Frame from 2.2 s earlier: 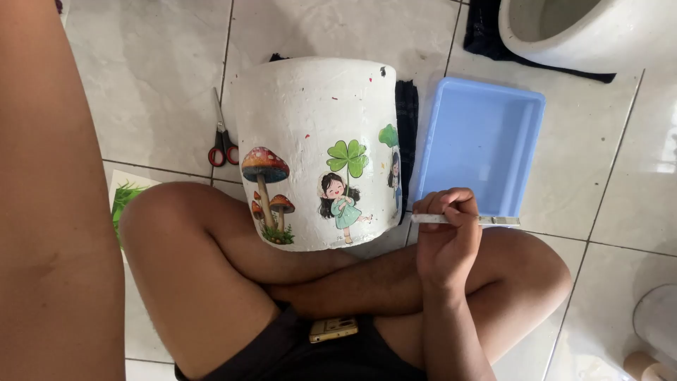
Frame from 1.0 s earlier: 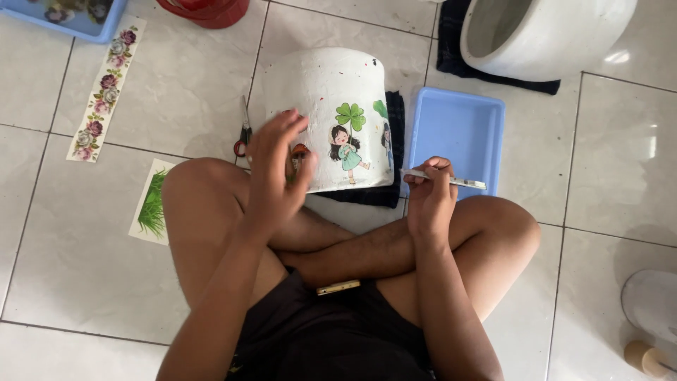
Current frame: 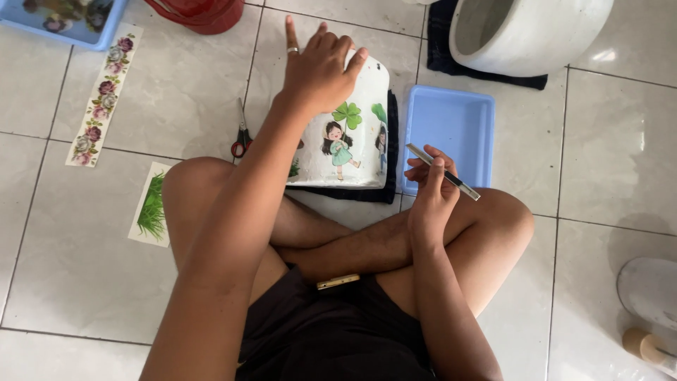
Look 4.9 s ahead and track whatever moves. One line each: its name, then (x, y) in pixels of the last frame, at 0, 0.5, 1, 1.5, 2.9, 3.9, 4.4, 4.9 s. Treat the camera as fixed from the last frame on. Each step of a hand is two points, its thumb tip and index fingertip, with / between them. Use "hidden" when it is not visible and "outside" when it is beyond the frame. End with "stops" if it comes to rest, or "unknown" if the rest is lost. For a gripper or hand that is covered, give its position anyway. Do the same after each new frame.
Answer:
slim metal craft knife: (443, 173) (442, 182) (405, 177) (396, 170) (397, 170) (393, 175) (391, 184) (393, 185)
left hand: (362, 52)/(346, 48) (323, 157)/(337, 121) (345, 190)/(345, 148) (343, 187)/(343, 152) (343, 185)/(342, 152) (342, 184)/(350, 153) stops
right hand: (438, 160)/(425, 148) (425, 174)/(417, 163) (384, 172)/(384, 161) (376, 165)/(373, 160) (380, 166)/(374, 161) (376, 172)/(371, 165) (373, 176)/(369, 170) (375, 178)/(372, 172)

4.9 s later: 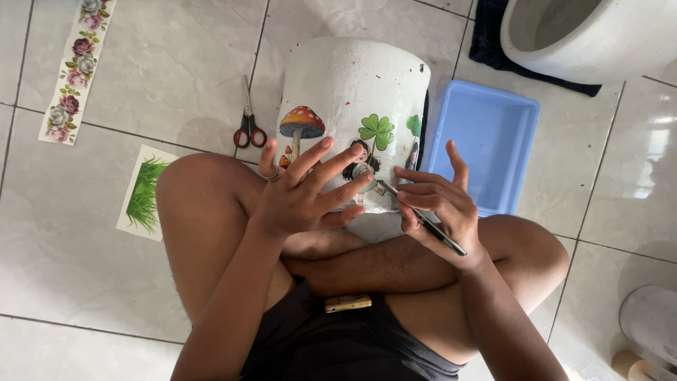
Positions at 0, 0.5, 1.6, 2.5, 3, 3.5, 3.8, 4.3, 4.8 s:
slim metal craft knife: (422, 217) (404, 230) (394, 238) (458, 219) (429, 205) (423, 212) stops
white pot with mushroom and girl decals: (354, 124) (353, 122) (353, 124) (352, 136) (344, 133) (350, 127) (352, 125) stops
left hand: (364, 208)/(374, 172) (365, 207)/(374, 172) (365, 207)/(375, 172) (359, 214)/(369, 179) (368, 212)/(375, 180) (376, 212)/(367, 183) (376, 210)/(361, 186) (376, 208)/(361, 184) (377, 210)/(371, 180)
right hand: (401, 205)/(398, 197) (389, 211)/(392, 204) (384, 216)/(390, 212) (430, 207)/(437, 190) (416, 192)/(410, 189) (407, 197)/(405, 201) stops

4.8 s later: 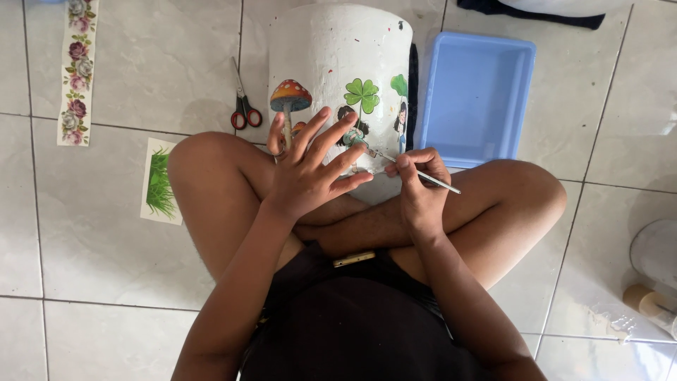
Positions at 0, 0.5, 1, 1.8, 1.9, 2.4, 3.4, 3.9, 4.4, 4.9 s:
slim metal craft knife: (421, 174) (422, 173) (423, 173) (422, 171) (422, 170) (429, 161) (426, 127) (429, 134) (431, 147) (429, 157)
white pot with mushroom and girl decals: (340, 88) (343, 87) (345, 87) (344, 86) (343, 86) (341, 90) (342, 89) (342, 91) (338, 95) (338, 102)
right hand: (401, 160)/(403, 166) (405, 160)/(404, 165) (406, 160)/(407, 164) (407, 161)/(406, 164) (407, 162)/(405, 164) (407, 154)/(408, 157) (403, 137)/(404, 132) (406, 139)/(406, 138) (410, 143)/(407, 146) (412, 151)/(411, 154)

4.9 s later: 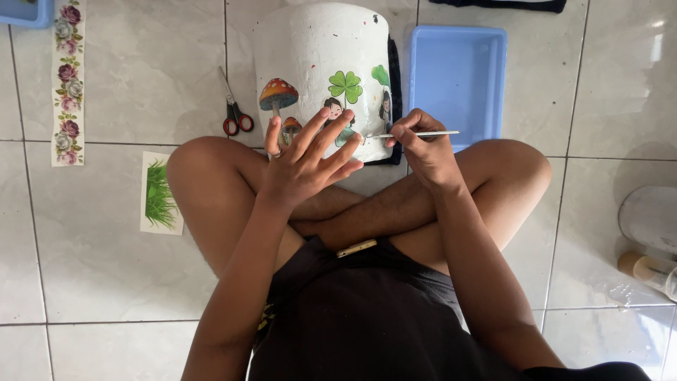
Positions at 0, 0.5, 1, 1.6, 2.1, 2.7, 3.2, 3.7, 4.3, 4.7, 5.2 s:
slim metal craft knife: (414, 134) (413, 132) (425, 108) (405, 98) (404, 100) (402, 97) (401, 94) (403, 93) (404, 93) (403, 92) (430, 79)
right hand: (397, 131)/(397, 134) (397, 128)/(397, 131) (403, 121)/(403, 111) (388, 119)/(387, 113) (390, 119)/(388, 113) (385, 117)/(385, 112) (387, 115)/(385, 109) (388, 117)/(386, 110) (388, 117)/(385, 111) (390, 115)/(386, 108) (410, 97)/(411, 94)

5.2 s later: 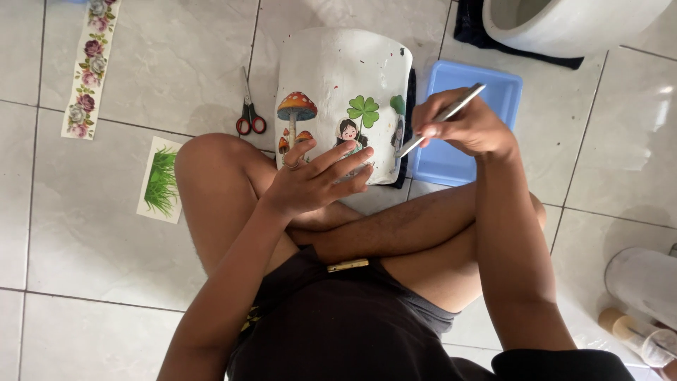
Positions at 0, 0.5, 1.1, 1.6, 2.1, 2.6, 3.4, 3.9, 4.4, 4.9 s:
slim metal craft knife: (442, 120) (437, 175) (432, 171) (431, 166) (432, 167) (428, 172) (430, 168) stops
right hand: (421, 134)/(423, 130) (418, 162)/(416, 166) (414, 160)/(412, 168) (416, 155)/(412, 164) (415, 154)/(410, 162) (408, 159)/(405, 166) stops

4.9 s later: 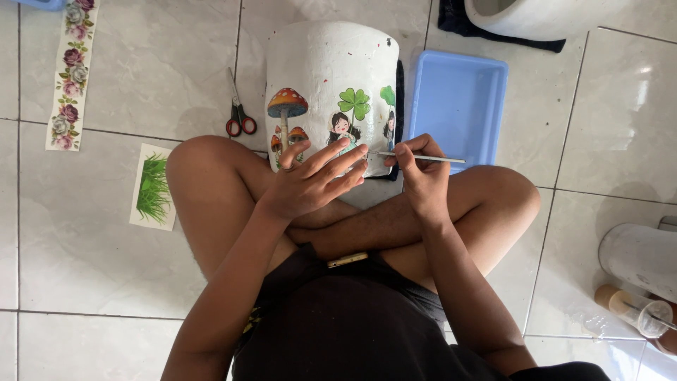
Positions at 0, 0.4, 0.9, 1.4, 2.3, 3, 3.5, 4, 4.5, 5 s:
slim metal craft knife: (419, 157) (422, 154) (420, 154) (408, 165) (399, 172) (403, 173) (405, 169) (411, 165) (426, 138) (415, 135)
left hand: (364, 175)/(369, 161) (363, 174)/(368, 162) (365, 181)/(365, 158) (362, 184)/(348, 145) (362, 183)/(347, 144) (361, 181)/(348, 143) (362, 181)/(349, 142) (361, 181)/(348, 142) (363, 179)/(360, 146) (363, 180)/(349, 146)
right hand: (398, 145)/(397, 153) (401, 143)/(399, 152) (405, 141)/(398, 149) (384, 159)/(387, 154) (373, 164)/(377, 158) (379, 165)/(382, 158) (381, 159)/(385, 153) (388, 156)/(391, 151) (400, 134)/(397, 132) (387, 143)/(391, 135)

